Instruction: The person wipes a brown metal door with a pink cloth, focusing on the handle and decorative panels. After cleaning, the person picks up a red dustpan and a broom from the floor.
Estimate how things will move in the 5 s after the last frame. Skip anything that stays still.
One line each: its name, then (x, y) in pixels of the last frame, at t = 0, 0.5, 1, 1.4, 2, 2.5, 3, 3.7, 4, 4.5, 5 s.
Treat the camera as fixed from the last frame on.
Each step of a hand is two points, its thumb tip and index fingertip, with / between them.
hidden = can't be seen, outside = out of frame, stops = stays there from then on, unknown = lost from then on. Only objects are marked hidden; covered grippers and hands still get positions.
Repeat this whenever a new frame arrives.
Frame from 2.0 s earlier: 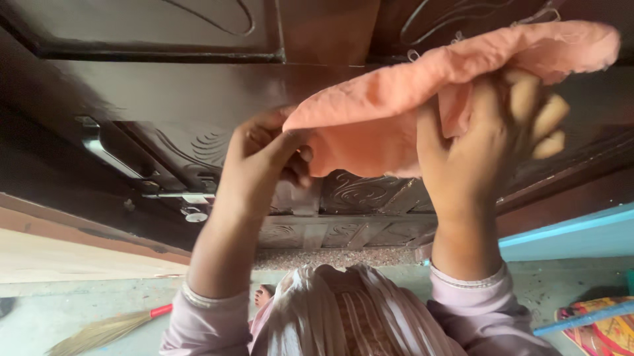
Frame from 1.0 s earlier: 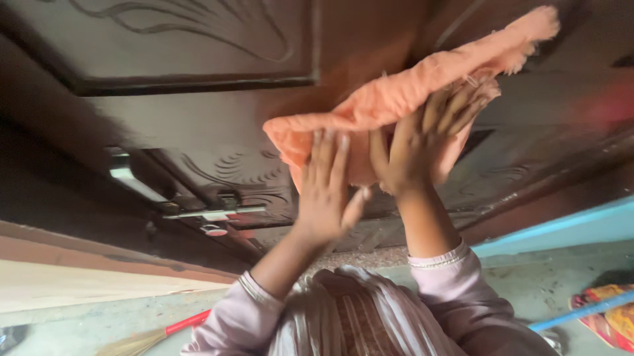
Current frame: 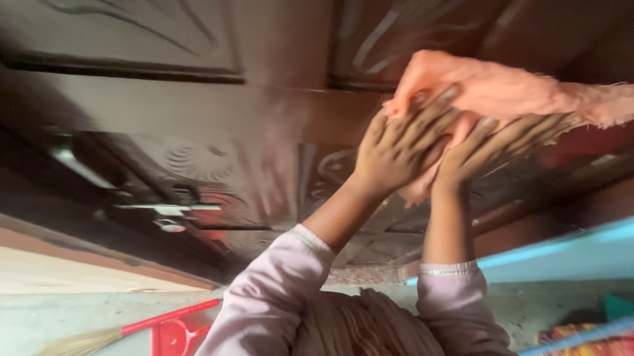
pink cloth: (480, 97) (146, 70) (114, 48) (403, 90) (616, 128) (398, 78) (71, 63) (418, 94) (582, 104) (531, 120) (250, 55)
left hand: (443, 142)/(449, 107) (157, 108)/(92, 88) (157, 95)/(60, 84) (389, 129)/(371, 99) (554, 159)/(587, 129) (350, 120)/(337, 84) (99, 97)/(8, 94) (402, 127)/(385, 92) (515, 145)/(543, 112) (466, 156)/(486, 126) (242, 118)/(201, 90)
right hand: (495, 119)/(552, 113) (145, 111)/(156, 62) (116, 101)/(102, 43) (395, 120)/(440, 83) (576, 143)/outside (359, 111)/(418, 85) (74, 113)/(37, 69) (402, 130)/(460, 96) (544, 125)/(620, 117) (491, 144)/(538, 130) (217, 106)/(244, 61)

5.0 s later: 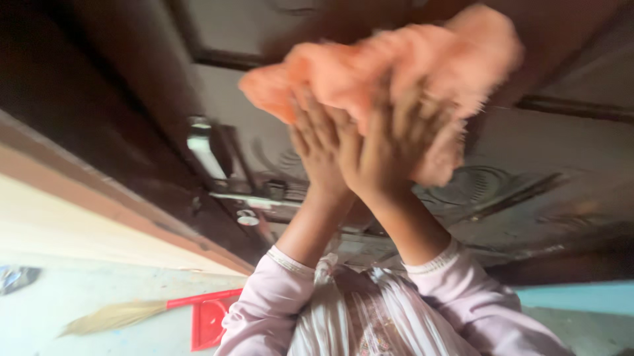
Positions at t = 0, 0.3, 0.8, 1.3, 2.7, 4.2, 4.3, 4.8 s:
pink cloth: (391, 71) (191, 42) (357, 71) outside (187, 34) outside outside (282, 61)
left hand: (362, 132)/(332, 101) (219, 103)/(168, 92) (356, 100)/(301, 89) outside (214, 93)/(159, 74) outside (609, 161)/outside (295, 111)/(252, 82)
right hand: (348, 120)/(389, 78) (197, 107)/(172, 64) (353, 123)/(362, 74) outside (193, 108)/(175, 64) outside (621, 151)/outside (284, 115)/(298, 68)

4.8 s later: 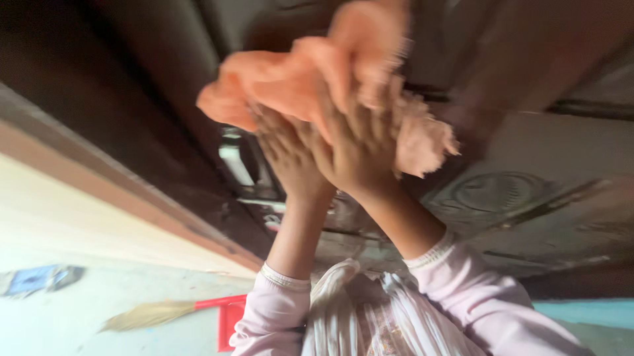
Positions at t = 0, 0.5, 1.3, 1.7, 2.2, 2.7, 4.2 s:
pink cloth: (317, 79) (302, 88) outside outside (420, 101) (246, 72) outside
left hand: (328, 125)/(289, 100) (312, 123)/(250, 103) outside (625, 183)/outside (399, 134)/(374, 105) (254, 102)/(194, 94) (595, 185)/(629, 155)
right hand: (318, 130)/(333, 86) (303, 137)/(308, 90) outside (629, 176)/outside (393, 144)/(447, 107) (254, 124)/(252, 79) (603, 180)/outside

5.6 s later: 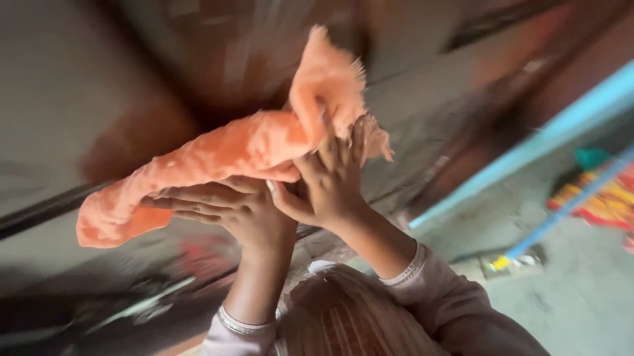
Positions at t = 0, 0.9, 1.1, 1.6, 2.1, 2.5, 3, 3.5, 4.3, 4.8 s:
pink cloth: (258, 146) (458, 49) (319, 88) outside outside (256, 139) (513, 23) (415, 70) outside (224, 148)
left hand: (257, 162)/(203, 179) (425, 107)/(432, 69) (328, 135)/(297, 110) (70, 229)/outside (93, 231)/outside (241, 164)/(186, 175) (464, 82)/(481, 39) (388, 122)/(380, 87) outside (233, 165)/(156, 179)
right hand: (275, 181)/(287, 136) (427, 111)/(475, 64) (335, 144)/(380, 92) (70, 283)/(38, 241) (76, 288)/(44, 260) (272, 183)/(286, 129) (480, 89)/(536, 47) (393, 131)/(451, 83) outside (256, 193)/(265, 147)

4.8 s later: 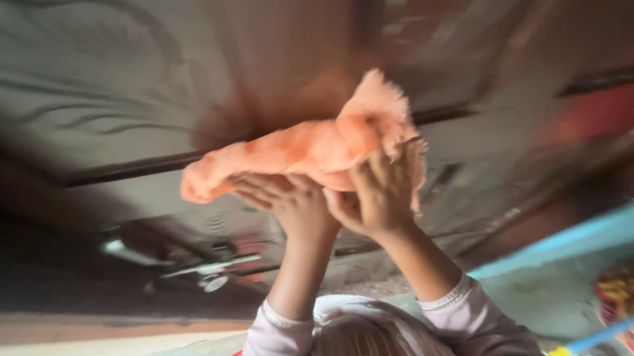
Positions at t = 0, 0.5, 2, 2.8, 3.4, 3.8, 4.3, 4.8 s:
pink cloth: (317, 146) outside (169, 163) (579, 102) (330, 140) (147, 168) (255, 183) (465, 145)
left hand: (317, 163)/(265, 157) (602, 117)/(633, 77) (195, 175)/(104, 195) (524, 149)/(536, 112) (309, 172)/(270, 149) (187, 188)/(134, 178) (301, 180)/(261, 165) (439, 165)/(432, 144)
right hand: (332, 190)/(350, 152) (584, 114)/outside (187, 215)/(188, 165) (516, 156)/(583, 121) (306, 192)/(337, 138) (173, 214)/(163, 175) (276, 216)/(281, 187) (439, 186)/(468, 143)

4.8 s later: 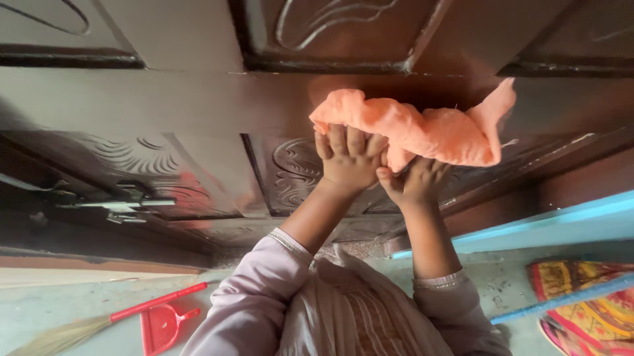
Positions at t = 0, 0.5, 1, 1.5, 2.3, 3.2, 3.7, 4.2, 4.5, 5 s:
pink cloth: (416, 129) (368, 144) (98, 99) (118, 157) (374, 148) (309, 156) (338, 165) (360, 172) (342, 194) (311, 216)
left hand: (388, 144)/(383, 120) (335, 164)/(336, 136) (133, 143)/(85, 118) (153, 183)/(153, 150) (338, 166)/(356, 154) (263, 156)/(295, 140) (292, 156)/(329, 149) (312, 169)/(335, 159) (299, 185)/(322, 181) (282, 222)/(289, 209)
right hand: (380, 166)/(419, 127) (306, 174)/(322, 126) (119, 163)/(120, 107) (133, 194)/(130, 161) (331, 188)/(367, 153) (254, 202)/(285, 148) (288, 196)/(316, 159) (313, 205)/(342, 175) (306, 219)/(324, 197) (264, 234)/(284, 222)

